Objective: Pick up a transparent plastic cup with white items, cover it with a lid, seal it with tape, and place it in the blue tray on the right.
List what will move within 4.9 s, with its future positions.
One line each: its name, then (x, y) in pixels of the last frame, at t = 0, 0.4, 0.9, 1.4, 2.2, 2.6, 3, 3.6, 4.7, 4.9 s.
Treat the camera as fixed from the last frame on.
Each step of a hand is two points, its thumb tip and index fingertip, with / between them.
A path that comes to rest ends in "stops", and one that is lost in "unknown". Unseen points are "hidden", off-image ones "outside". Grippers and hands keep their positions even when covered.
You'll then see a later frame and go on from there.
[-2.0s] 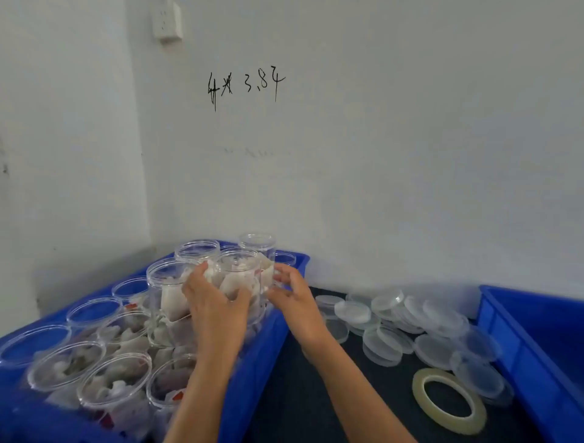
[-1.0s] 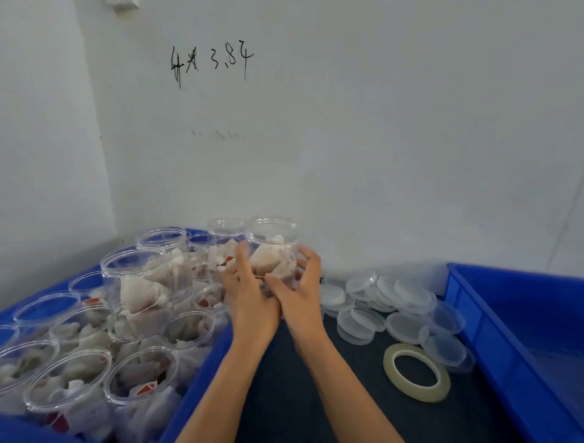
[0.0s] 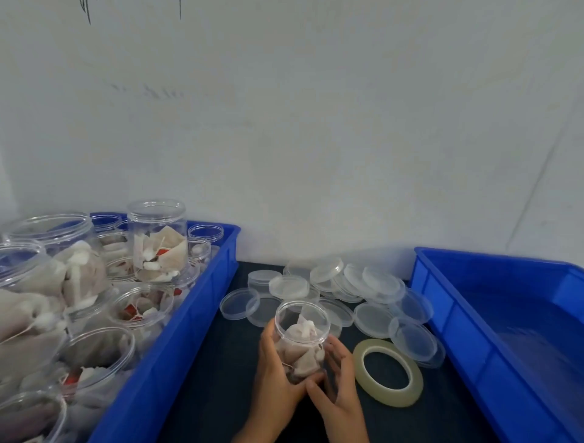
transparent plastic cup with white sachets: (302, 341) (297, 342) (296, 339) (300, 338) (304, 337) (304, 341) (286, 340) (294, 343) (291, 364) (295, 349)
round translucent plastic lid: (414, 341) (411, 339) (413, 339) (408, 330) (343, 315) (331, 316) (317, 327) (328, 329) (323, 363) (334, 343)
left hand: (328, 379)/(281, 313) (319, 386)/(280, 315) (314, 378)/(276, 328) (318, 379)/(284, 326) (309, 375)/(273, 330) (308, 377)/(275, 333) (282, 332)/(262, 310) (281, 333)/(309, 344) (274, 334)/(302, 354) (293, 342)/(287, 317)
right hand: (309, 391)/(320, 341) (399, 354)/(415, 322) (391, 355)/(436, 329) (385, 345)/(427, 311) (344, 328)/(334, 292) (322, 317)/(320, 290) (310, 323)/(312, 296) (314, 328)/(304, 292) (302, 364)/(296, 323) (327, 325)/(322, 299)

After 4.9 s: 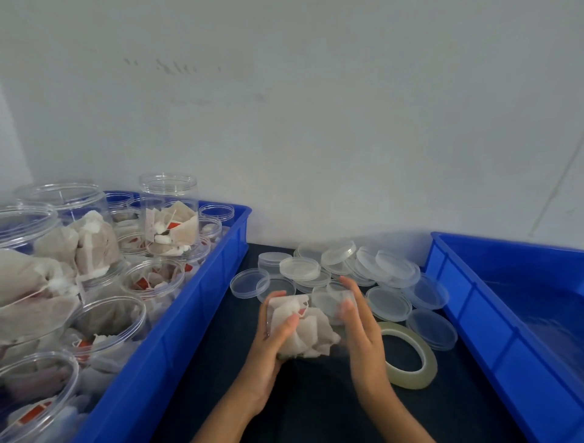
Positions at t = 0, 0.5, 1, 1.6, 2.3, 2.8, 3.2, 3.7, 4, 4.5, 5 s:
transparent plastic cup with white sachets: (308, 325) (309, 330) (309, 330) (288, 314) (292, 317) (292, 317) (292, 317) (292, 317) (292, 317) (303, 332) (309, 340)
round translucent plastic lid: (348, 320) (348, 328) (349, 323) (289, 286) (291, 290) (291, 290) (291, 290) (291, 290) (291, 290) (298, 286) (311, 295)
roll of yellowish clear tape: (403, 354) (403, 354) (403, 354) (403, 354) (370, 340) (361, 346) (354, 344) (350, 345) (360, 334) (381, 317) (363, 324)
left hand: (305, 317)/(299, 294) (304, 326)/(293, 298) (306, 327)/(295, 302) (314, 348)/(275, 305) (337, 349)/(340, 332) (333, 353)/(334, 349) (327, 348)/(330, 355) (307, 336)/(310, 345) (307, 319)/(265, 291) (314, 317)/(279, 271) (320, 319)/(290, 273)
right hand: (342, 302)/(336, 276) (343, 309)/(332, 286) (348, 300)/(329, 307) (353, 334)/(362, 294) (356, 344)/(357, 354) (335, 368)/(322, 345) (328, 364)/(322, 344) (334, 351)/(320, 345) (352, 350)/(346, 355) (358, 317)/(359, 331) (335, 299)/(348, 321)

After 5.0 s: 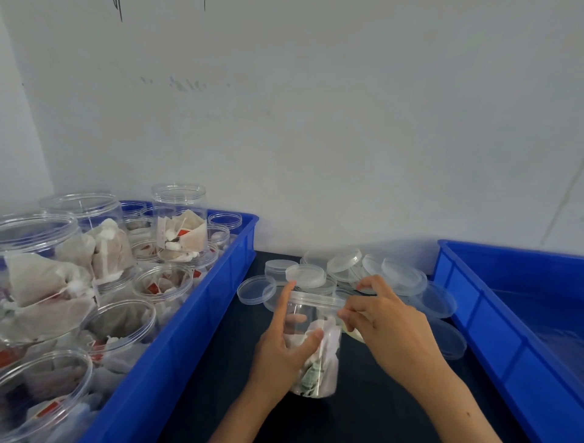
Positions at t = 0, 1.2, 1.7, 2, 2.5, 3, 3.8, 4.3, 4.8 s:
transparent plastic cup with white sachets: (312, 345) (311, 348) (312, 347) (311, 346) (303, 346) (306, 347) (305, 350) (290, 346) (296, 354)
round translucent plastic lid: (315, 301) (313, 301) (312, 300) (311, 300) (305, 301) (306, 301) (305, 301) (296, 301) (302, 307)
roll of yellowish clear tape: (363, 329) (361, 346) (411, 351) (387, 342) (373, 333) (382, 340) (380, 341) (350, 324) (351, 318)
left hand: (323, 325)/(293, 279) (316, 309)/(315, 312) (323, 307)/(298, 311) (318, 306)/(296, 291) (303, 300)/(297, 287) (316, 307)/(302, 286) (323, 316)/(301, 301) (307, 319)/(285, 291) (303, 318)/(299, 299)
right hand: (338, 304)/(350, 326) (325, 302)/(345, 329) (326, 300)/(334, 314) (327, 299)/(340, 318) (324, 298)/(340, 317) (325, 304)/(332, 315) (322, 299)/(337, 321) (336, 312)/(322, 295) (333, 309)/(311, 283)

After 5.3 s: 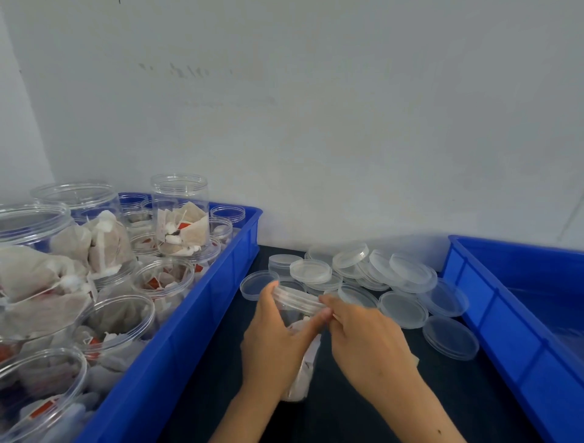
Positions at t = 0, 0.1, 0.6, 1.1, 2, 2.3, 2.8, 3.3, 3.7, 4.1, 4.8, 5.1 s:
transparent plastic cup with white sachets: (299, 347) (295, 348) (293, 351) (301, 346) (293, 352) (293, 353) (300, 348) (292, 351) (290, 352) (295, 349) (285, 355) (287, 357)
roll of yellowish clear tape: (356, 314) (355, 314) (350, 310) (352, 310) (354, 309) (349, 313) (350, 323) (351, 332) (350, 330) (348, 327) (345, 322) (344, 320)
left hand: (327, 310)/(286, 277) (327, 310)/(291, 285) (318, 312)/(305, 297) (302, 300)/(291, 297) (309, 314)/(303, 302) (307, 314)/(301, 304) (323, 311)/(291, 288) (318, 330)/(295, 296) (313, 331)/(297, 298) (312, 312)/(289, 274) (314, 324)/(294, 293) (307, 329)/(297, 295)
right hand: (326, 307)/(313, 285) (324, 306)/(311, 282) (335, 307)/(322, 281) (326, 304)/(315, 283) (336, 302)/(323, 277) (329, 304)/(314, 281) (331, 307)/(321, 282) (339, 323)/(331, 291) (328, 314)/(316, 288) (329, 308)/(320, 289) (334, 317)/(328, 286) (331, 314)/(316, 286)

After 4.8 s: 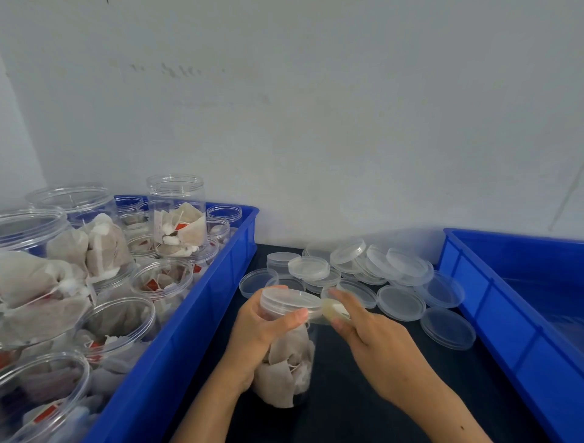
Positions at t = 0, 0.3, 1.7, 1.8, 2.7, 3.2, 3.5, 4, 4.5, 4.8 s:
round translucent plastic lid: (291, 301) (295, 304) (291, 302) (293, 303) (291, 298) (291, 301) (293, 304) (296, 306) (303, 299) (298, 301)
roll of yellowish clear tape: (345, 316) (343, 314) (347, 312) (345, 312) (338, 309) (337, 315) (337, 319) (338, 326) (340, 332) (339, 324)
left hand: (314, 319)/(293, 290) (307, 325)/(297, 291) (306, 320)/(292, 292) (306, 323)/(289, 290) (313, 311)/(285, 282) (302, 316)/(295, 294) (303, 323)/(298, 297) (306, 330)/(300, 297) (310, 309)/(289, 270) (331, 326)/(289, 281)
right hand: (334, 312)/(327, 281) (331, 309)/(315, 282) (333, 309)/(320, 284) (331, 308)/(316, 285) (322, 307)/(319, 277) (332, 314)/(326, 311) (329, 311)/(317, 299) (327, 309)/(315, 303) (327, 310)/(337, 338) (328, 310)/(328, 327)

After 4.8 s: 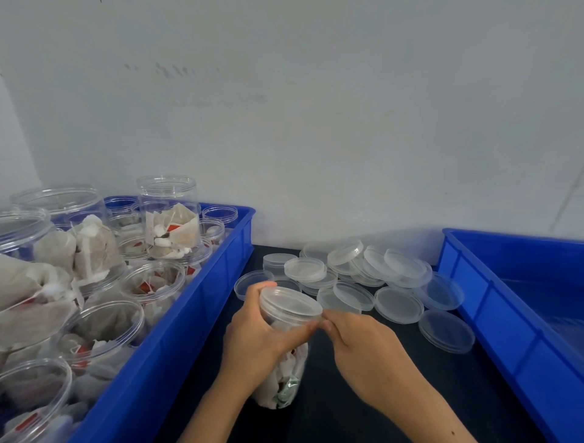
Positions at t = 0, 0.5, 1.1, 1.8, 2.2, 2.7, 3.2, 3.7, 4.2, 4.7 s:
transparent plastic cup with white sachets: (285, 352) (277, 349) (277, 347) (289, 350) (288, 351) (270, 328) (276, 329) (279, 329) stops
round translucent plastic lid: (291, 304) (286, 301) (287, 298) (298, 303) (298, 307) (279, 302) (285, 305) (289, 305) stops
roll of yellowish clear tape: (333, 328) (331, 314) (330, 320) (337, 316) (336, 314) (334, 324) (321, 322) (323, 321) stops
left hand: (323, 331)/(283, 284) (307, 328)/(269, 278) (324, 330)/(277, 272) (330, 324)/(288, 279) (333, 334)/(284, 282) (310, 329)/(266, 275) (318, 332)/(270, 275) (323, 334)/(272, 276) (324, 331)/(269, 279) (325, 334)/(268, 283)
right hand: (322, 314)/(321, 331) (321, 314)/(337, 339) (312, 312)/(336, 342) (334, 311)/(341, 345) (334, 307)/(337, 337) (319, 323)/(331, 340) (311, 325)/(315, 351) (321, 324)/(321, 344) (325, 322)/(322, 341) (326, 321)/(325, 338)

